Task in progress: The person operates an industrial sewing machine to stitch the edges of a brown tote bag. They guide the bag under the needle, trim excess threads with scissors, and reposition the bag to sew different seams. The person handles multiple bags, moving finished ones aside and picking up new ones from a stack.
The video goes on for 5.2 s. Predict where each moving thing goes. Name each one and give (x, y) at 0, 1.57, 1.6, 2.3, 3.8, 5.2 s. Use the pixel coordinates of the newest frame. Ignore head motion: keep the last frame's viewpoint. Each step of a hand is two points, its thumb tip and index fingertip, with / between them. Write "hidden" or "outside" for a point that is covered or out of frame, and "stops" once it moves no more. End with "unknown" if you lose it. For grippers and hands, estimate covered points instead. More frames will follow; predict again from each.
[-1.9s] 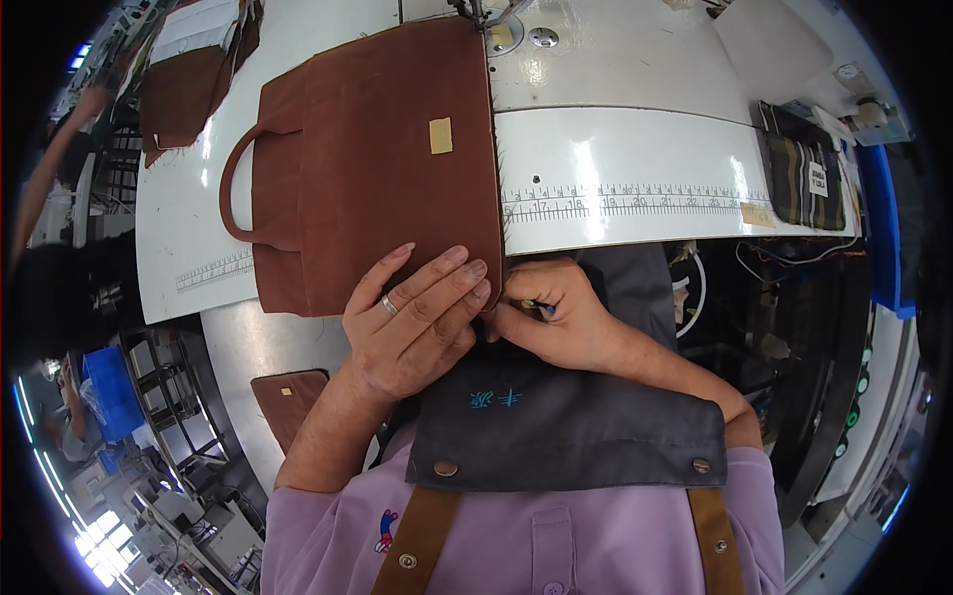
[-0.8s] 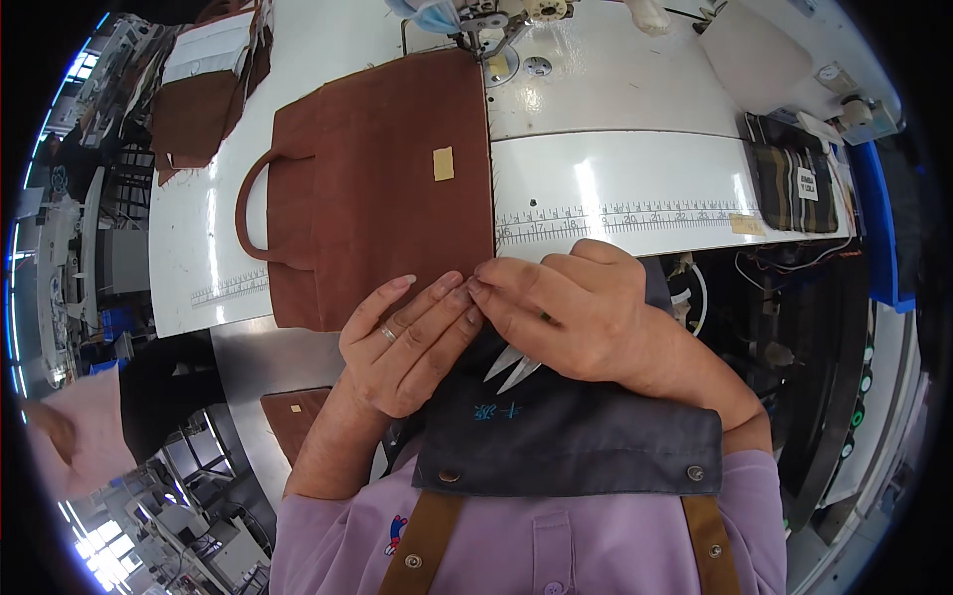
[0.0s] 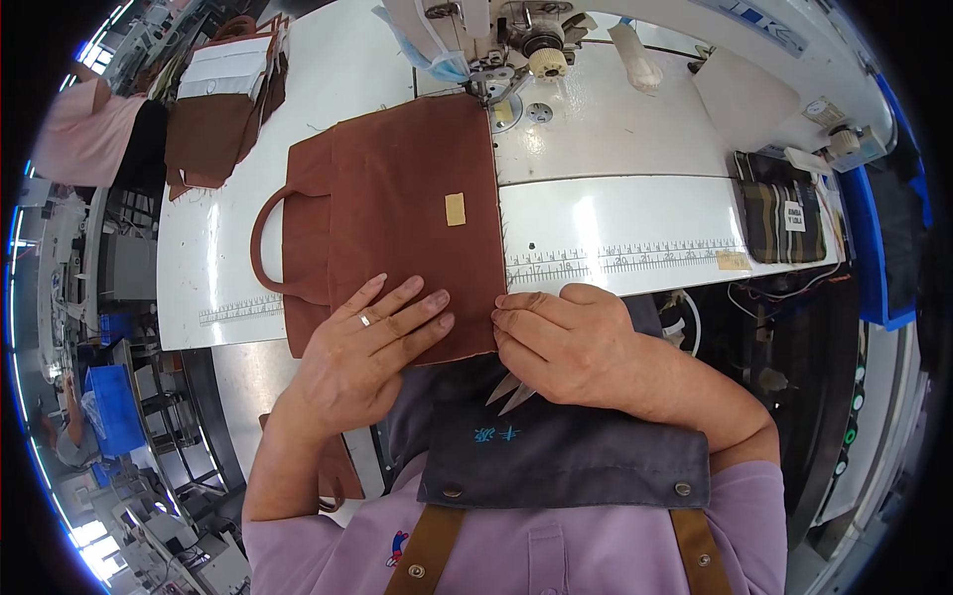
brown tote bag panel with gold label: (393, 231) (383, 138) (383, 134) (381, 127) (354, 118) (384, 224)
small thread scissors: (517, 388) (516, 240) (516, 233) (543, 216) (529, 173) (531, 168)
left hand: (401, 358)/(438, 324) (463, 236)/(497, 165) (459, 227)/(493, 158) (434, 206)/(483, 184) (433, 155)/(472, 115) (468, 174)/(470, 120)
right hand: (518, 349)/(521, 344) (514, 219)/(519, 206) (513, 212)/(517, 200) (523, 196)/(517, 180) (512, 158)/(502, 130) (516, 153)/(504, 127)

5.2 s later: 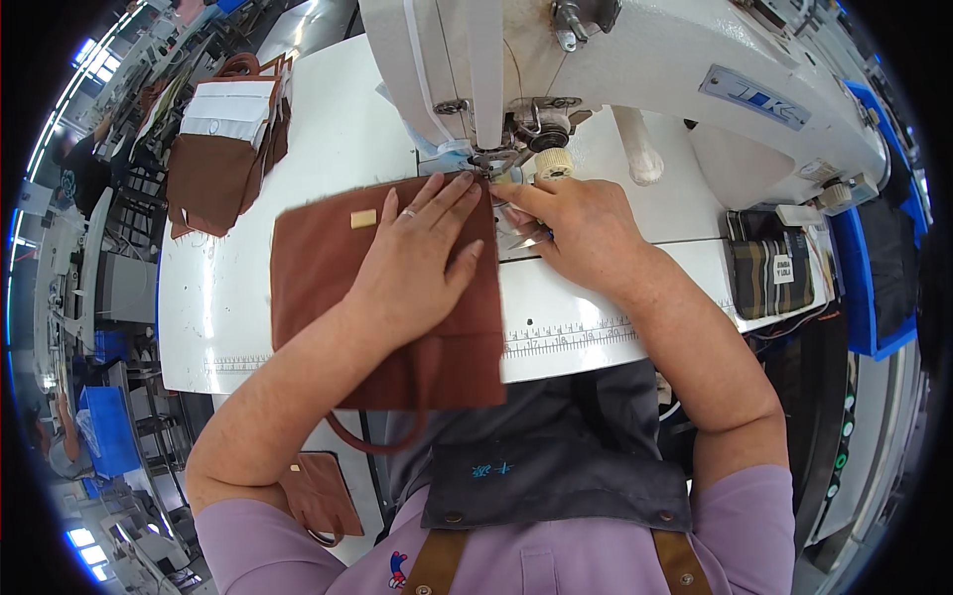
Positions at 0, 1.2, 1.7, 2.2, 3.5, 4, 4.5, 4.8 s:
brown tote bag panel with gold label: (387, 290) (389, 276) (393, 275) (391, 275) (383, 240) (384, 241) (377, 213) (379, 212)
small thread scissors: (529, 235) (522, 230) (503, 254) (512, 253) hidden (530, 234) (527, 218) (522, 266)
left hand: (468, 242)/(470, 186) (480, 263)/(458, 262) (472, 264)/(465, 252) (474, 276)/(485, 242) (470, 242)/(476, 202) (470, 256)/(476, 206) (464, 222)/(466, 185) (465, 229)/(471, 211)
right hand: (515, 220)/(504, 193) (529, 229)/(526, 216) (529, 257)/(527, 251) (522, 256)/(528, 247) (521, 207)/(522, 202) (524, 231)/(511, 199) (530, 226)/(513, 196) (511, 261)/(498, 238)

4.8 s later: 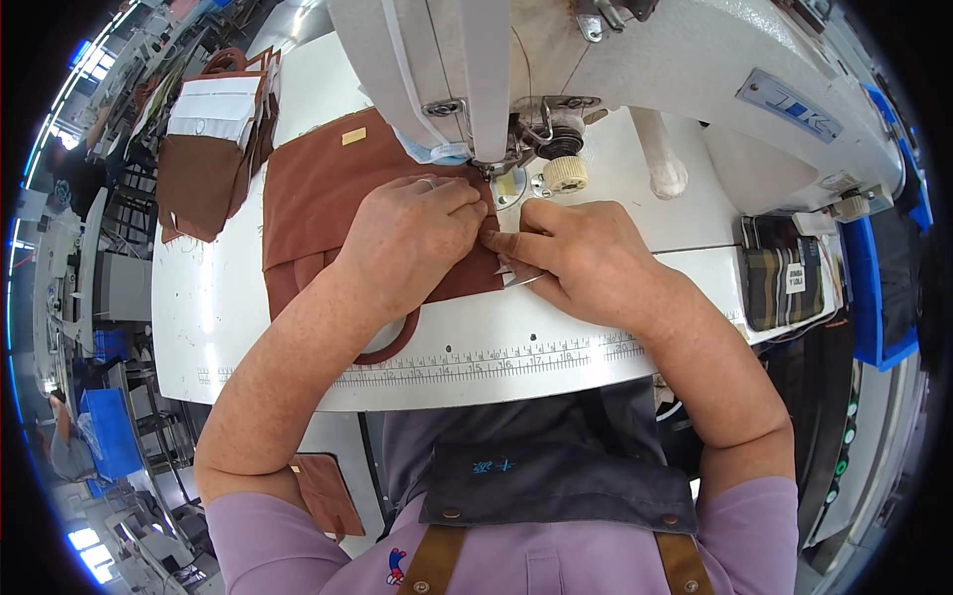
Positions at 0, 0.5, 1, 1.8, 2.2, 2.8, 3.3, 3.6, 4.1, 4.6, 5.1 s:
brown tote bag panel with gold label: (372, 214) (374, 212) (372, 204) (358, 201) (361, 224) (347, 319) (345, 330) (343, 340) (214, 448) (248, 474) (330, 480)
small thread scissors: (526, 272) (527, 267) (533, 248) (513, 239) (502, 239) (531, 284) (533, 285) (545, 277) hidden hidden hidden
left hand: (465, 231)/(472, 212) (465, 251)/(475, 217) (461, 242)/(475, 197) (440, 193)/(436, 168) (425, 250)/(438, 194) (205, 411)/(203, 391) (257, 411)/(286, 413) (267, 417)/(293, 417) (186, 497)/(198, 489) (261, 520)/(259, 518) (353, 544)/(343, 542)
right hand: (514, 267)/(501, 242) (520, 263)/(505, 236) (531, 244)/(503, 202) (511, 230)/(514, 212) (506, 236)/(509, 217) (498, 279)/(469, 235) (507, 284)/(476, 245) (517, 273)/(489, 243) (549, 227)/(510, 210) (550, 216)/(517, 196) (554, 223)/(522, 204)

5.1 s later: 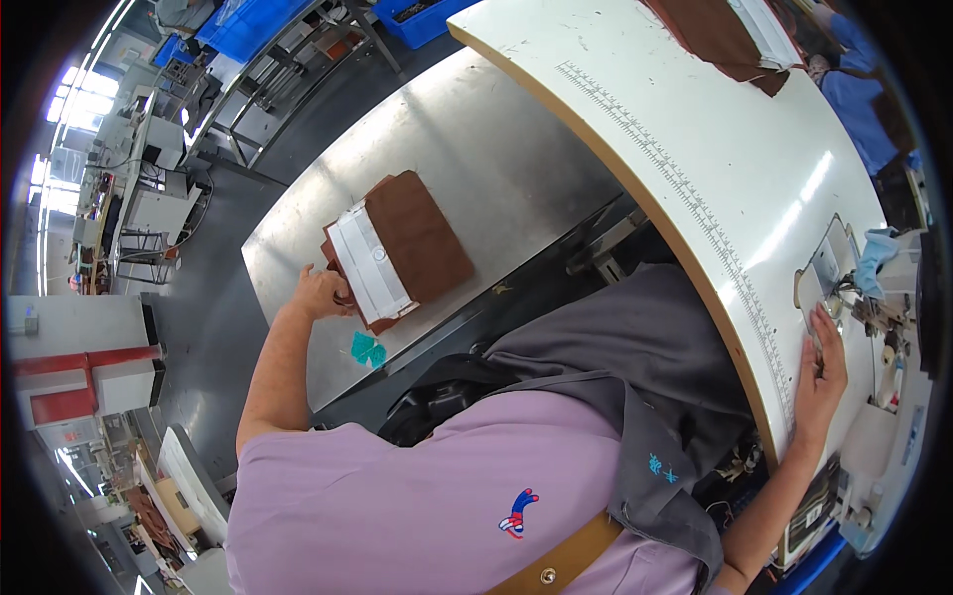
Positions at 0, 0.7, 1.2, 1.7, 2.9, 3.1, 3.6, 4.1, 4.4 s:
brown tote bag panel with gold label: (399, 250) (465, 265) stops
brown tote bag panel with gold label: hidden hidden hidden hidden (691, 49) (668, 178) (731, 227) stops
small thread scissors: hidden (799, 364) (796, 370) (804, 361) (713, 119) (758, 222) (767, 319) (779, 343) (779, 350)
stack of brown bag panels with white lining: (730, 36) (730, 36) (699, 10) (711, 4) (733, 28) (733, 28) (733, 28) (687, 20) (655, 14)
left hand: (345, 313)/(339, 301) (737, 61)/(717, 20) (756, 30)/(736, 14) outside outside/(687, 16) (637, 28)/(649, 53) (732, 66)/(740, 47) (765, 77)/(772, 47) (738, 47)/(730, 20)
right hand: (810, 340)/(812, 312) (792, 340)/(803, 321) (792, 340)/(801, 325) (794, 327)/(803, 313) (715, 127)/(727, 106) (760, 227)/(776, 195) (762, 300)/(784, 271) (767, 322)/(786, 293) (766, 332)/(786, 297)

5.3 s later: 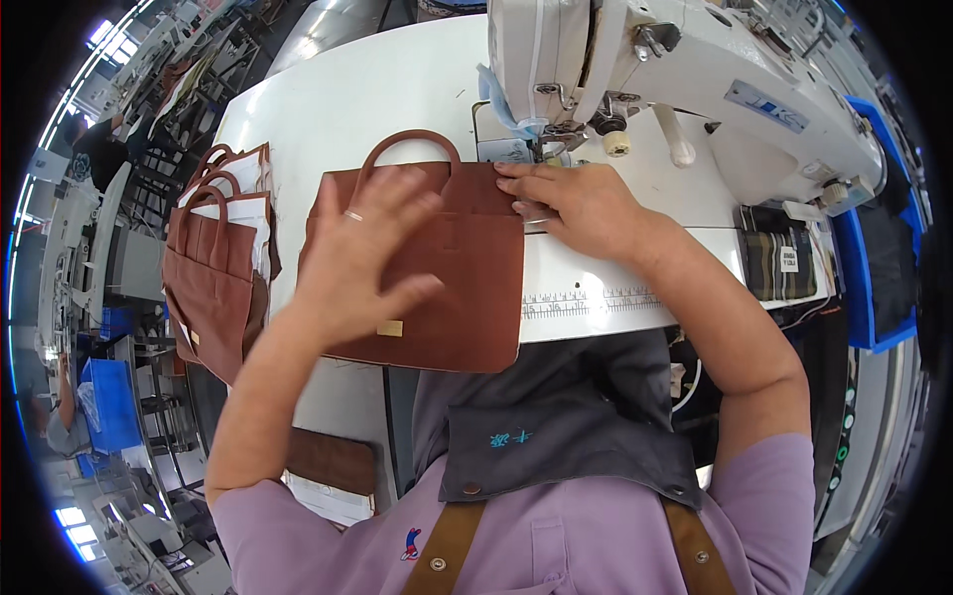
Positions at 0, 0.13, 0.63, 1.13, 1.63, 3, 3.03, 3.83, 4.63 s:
brown tote bag panel with gold label: (417, 265) (412, 264) (430, 252) (431, 255) (436, 250) (430, 256) (430, 255) (435, 251) (439, 222)
small thread scissors: (536, 214) (540, 212) (587, 214) (559, 204) (546, 212) (547, 208) (547, 208) (576, 209) (578, 209)
left hand: (426, 277)/(418, 192) (486, 305)/(483, 211) (522, 241)/(512, 190) (520, 227)/(509, 210) (514, 226)/(506, 212) (514, 207)/(509, 199) (514, 207)/(511, 198) (513, 238)/(519, 202) (520, 192)/(518, 162)
right hand: (526, 210)/(508, 187) (533, 205)/(514, 179) (574, 209)/(578, 198) (562, 207)/(568, 187) (561, 222)/(561, 214) (557, 221)/(560, 207) (558, 220)/(560, 207) (560, 217)/(563, 192) (570, 209)/(569, 189)

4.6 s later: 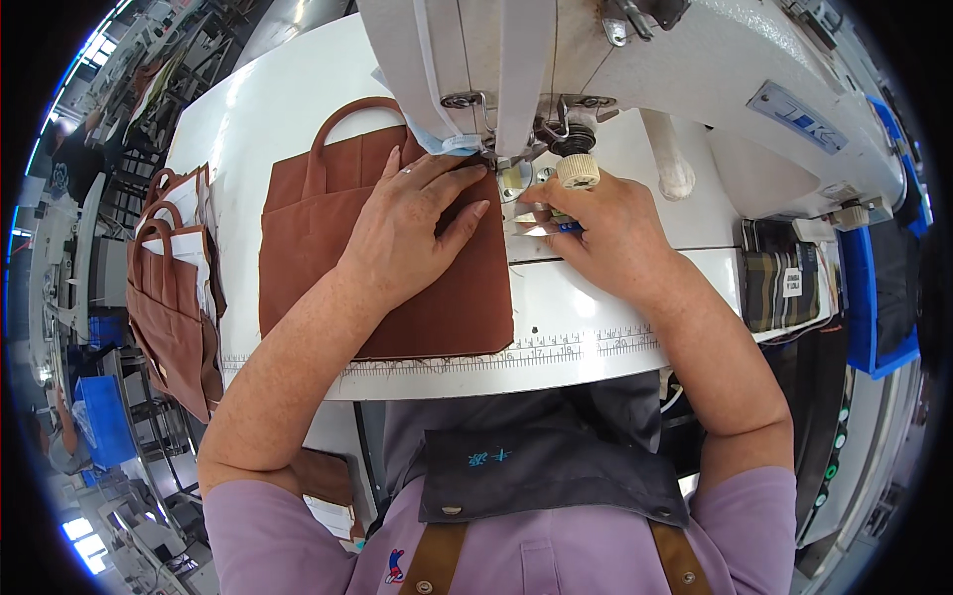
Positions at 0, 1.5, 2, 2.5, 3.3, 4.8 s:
small thread scissors: (548, 225) (500, 233) (510, 236) (552, 221) (535, 235) hidden
left hand: (478, 207)/(476, 170) (459, 211)/(468, 174) (464, 210)/(473, 172) (481, 212)/(481, 175) (481, 206)/(479, 170) (479, 202)/(477, 160)
right hand: (539, 225)/(538, 201) (506, 241)/(503, 190) (511, 229)/(508, 192) (531, 214)/(533, 194) (520, 221)/(511, 191) (898, 219)/(894, 213)

